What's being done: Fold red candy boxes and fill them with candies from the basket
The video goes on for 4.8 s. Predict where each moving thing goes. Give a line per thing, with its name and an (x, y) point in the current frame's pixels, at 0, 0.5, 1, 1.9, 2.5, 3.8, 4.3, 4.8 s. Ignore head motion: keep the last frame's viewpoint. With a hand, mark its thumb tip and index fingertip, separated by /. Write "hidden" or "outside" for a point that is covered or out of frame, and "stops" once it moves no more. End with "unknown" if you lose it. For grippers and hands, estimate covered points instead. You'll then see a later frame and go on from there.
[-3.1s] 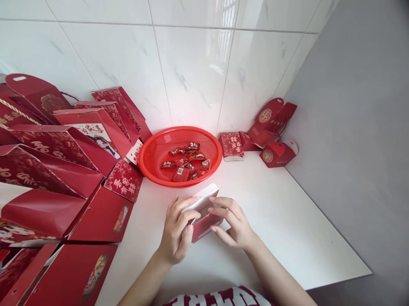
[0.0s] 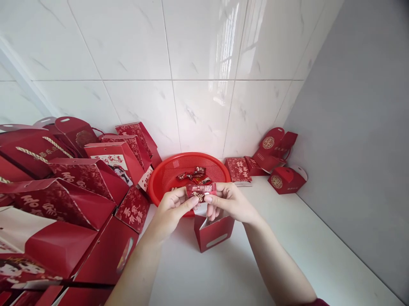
red candy box with oval window: (214, 231) (214, 231) (214, 231) (219, 226) (221, 237) (205, 245) stops
red candy packet with white label: (201, 192) (201, 193) (195, 190) (233, 188) (220, 226) (203, 248) stops
left hand: (199, 197)/(204, 193) (197, 192)/(199, 188) (195, 192)/(192, 185) (216, 238)/(218, 224) (210, 250)/(216, 231) (194, 246)/(197, 238) stops
right hand: (204, 199)/(203, 203) (210, 194)/(197, 187) (207, 191)/(202, 178) (242, 188)/(238, 182) (235, 216)/(222, 217) (201, 195)/(197, 188) (195, 198)/(186, 191) (203, 206)/(204, 204)

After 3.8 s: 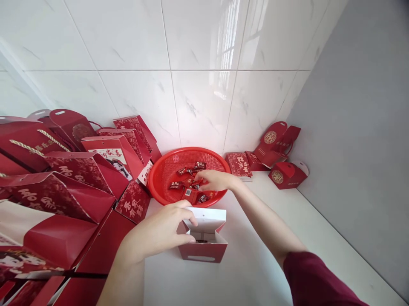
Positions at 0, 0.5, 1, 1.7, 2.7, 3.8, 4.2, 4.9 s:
dark red wrapped candy: (204, 198) (204, 198) (203, 198) (207, 201) (199, 197) (202, 196) (203, 196) (202, 186)
left hand: (193, 240)/(196, 232) (193, 241)/(197, 232) (194, 240)/(197, 231) (195, 199)/(201, 196) (197, 201)/(193, 206) (194, 198)/(190, 211) (196, 198)/(192, 210) (199, 198)/(195, 181)
right hand: (200, 190)/(197, 183) (195, 193)/(186, 186) (203, 201)/(203, 198) (204, 220)/(201, 197) (201, 206)/(195, 193) (200, 206)/(198, 195) (202, 203)/(200, 196) (206, 198)/(205, 189)

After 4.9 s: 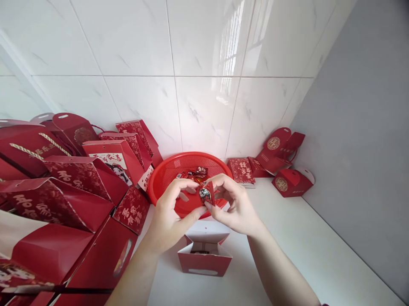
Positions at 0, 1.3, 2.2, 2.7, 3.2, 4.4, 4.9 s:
red candy box with oval window: (205, 253) (220, 290) (217, 273) (211, 287) (217, 292) (215, 287) (215, 291)
dark red wrapped candy: (206, 195) (269, 294) hidden hidden hidden hidden hidden
left hand: (202, 206)/(198, 189) outside/(214, 286) (208, 243)/(206, 216) (193, 281)/(211, 266) (197, 300)/(216, 273) (195, 297)/(214, 272) (194, 288)/(215, 271)
right hand: (210, 207)/(209, 198) (274, 304)/outside (220, 195)/(215, 197) (201, 211)/(203, 208) (203, 200)/(203, 196) (190, 197)/(191, 193) (192, 205)/(191, 203)

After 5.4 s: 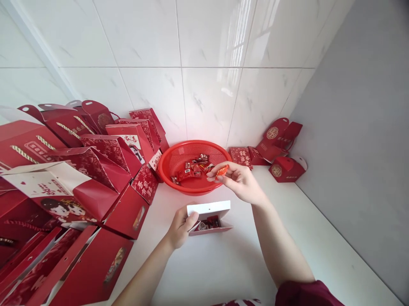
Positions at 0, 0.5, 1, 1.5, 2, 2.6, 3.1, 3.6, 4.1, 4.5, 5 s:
orange wrapped candy: (222, 171) (219, 197) (205, 184) (207, 177) (204, 177) (202, 180) (202, 191) (203, 190) (211, 188) (211, 181) (221, 175)
left hand: (197, 211)/(206, 210) (211, 191)/(214, 195) (203, 184)/(201, 193) (201, 181)/(201, 179) (199, 181)/(201, 178) (199, 181)/(203, 180) (200, 186)/(200, 189) (208, 188)/(205, 195) (210, 190)/(209, 199) (207, 185)/(208, 190) (203, 220)/(214, 207)
right hand: (218, 176)/(212, 174) (214, 199)/(202, 189) (205, 191)/(202, 182) (207, 182)/(206, 175) (207, 181)/(205, 179) (208, 181)/(206, 182) (207, 187)/(207, 190) (207, 182)/(215, 193) (215, 177)/(217, 194) (218, 175)/(226, 190) (232, 178)/(227, 184)

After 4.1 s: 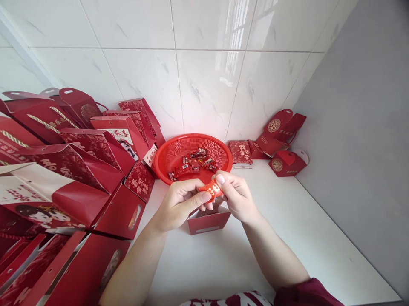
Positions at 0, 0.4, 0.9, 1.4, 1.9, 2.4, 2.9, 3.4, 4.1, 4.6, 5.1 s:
red candy box with oval window: (208, 218) (208, 218) (212, 215) (209, 213) (207, 209) (204, 209) (205, 205) (202, 203) (202, 206) (200, 205) (199, 205)
orange wrapped candy: (212, 190) (211, 181) (223, 174) (228, 191) (220, 207) (212, 206) hidden hidden hidden hidden hidden
left hand: (211, 192)/(210, 202) (207, 186)/(208, 192) (203, 222)/(214, 208) (201, 221)/(218, 195) (206, 221)/(215, 211) (203, 211)/(213, 197) (200, 207)/(200, 172) (195, 187)/(203, 182) (203, 195)/(205, 195) (201, 192)/(204, 191) (200, 190)/(202, 191)
right hand: (217, 177)/(218, 196) (219, 175)/(228, 191) (235, 178)/(230, 185) (242, 188)/(234, 187) (234, 205)/(229, 207) (224, 202)/(218, 203) (218, 192)/(211, 175) (220, 187)/(214, 190) (215, 193)/(214, 195) (211, 193)/(219, 201) (208, 198)/(209, 203)

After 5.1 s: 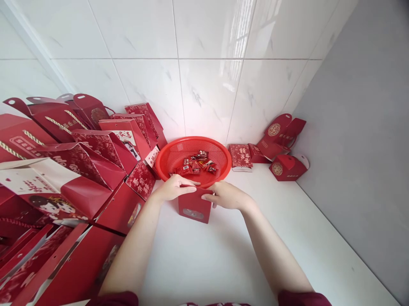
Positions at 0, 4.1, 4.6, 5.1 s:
left hand: (196, 190)/(199, 191) (202, 214)/(199, 222) (206, 207)/(201, 215) (205, 203)/(201, 212)

